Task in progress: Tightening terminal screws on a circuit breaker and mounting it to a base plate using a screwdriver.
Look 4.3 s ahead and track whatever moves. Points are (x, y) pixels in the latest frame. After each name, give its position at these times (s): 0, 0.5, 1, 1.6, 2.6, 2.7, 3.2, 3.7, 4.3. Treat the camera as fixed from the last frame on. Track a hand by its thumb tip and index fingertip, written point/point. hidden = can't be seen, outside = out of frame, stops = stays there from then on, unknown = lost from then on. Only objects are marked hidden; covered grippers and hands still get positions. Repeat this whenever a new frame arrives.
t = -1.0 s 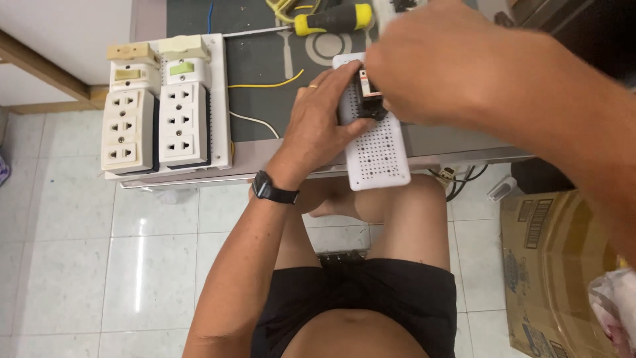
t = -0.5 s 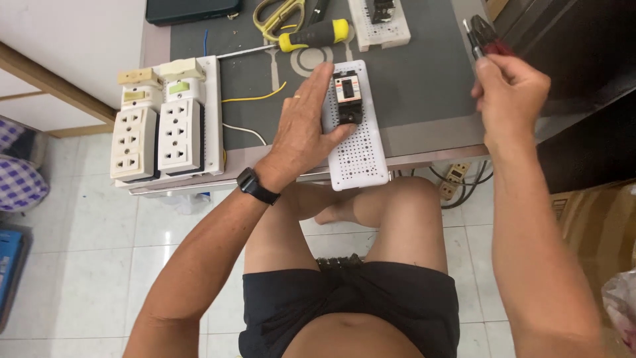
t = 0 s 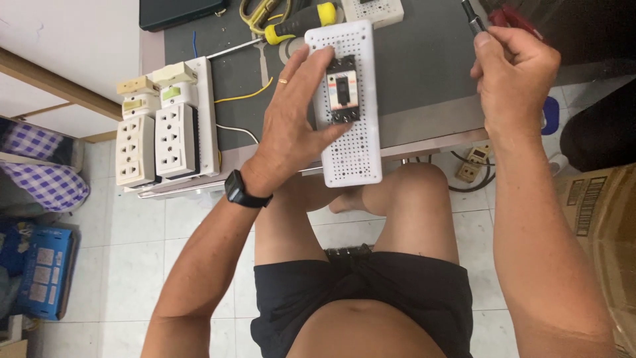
white perforated base plate with circuit breaker: (345, 103) (345, 108) (340, 110) (335, 109) (335, 116) (334, 116) (328, 111) (327, 109) (350, 115)
left hand: (345, 126)/(325, 52) (348, 116)/(320, 53) (349, 118)/(315, 60) (345, 122)/(312, 69) (342, 122)/(306, 70) (341, 121)/(305, 71) (342, 136)/(309, 85) (342, 137)/(288, 79) (352, 138)/(321, 69)
right hand: (481, 38)/(473, 36) (480, 26)/(479, 74) (478, 26)/(485, 76) (489, 40)/(475, 46) (492, 45)/(493, 60) (491, 42)/(489, 70) (485, 38)/(481, 31) (484, 39)/(478, 33) (490, 35)/(482, 33)

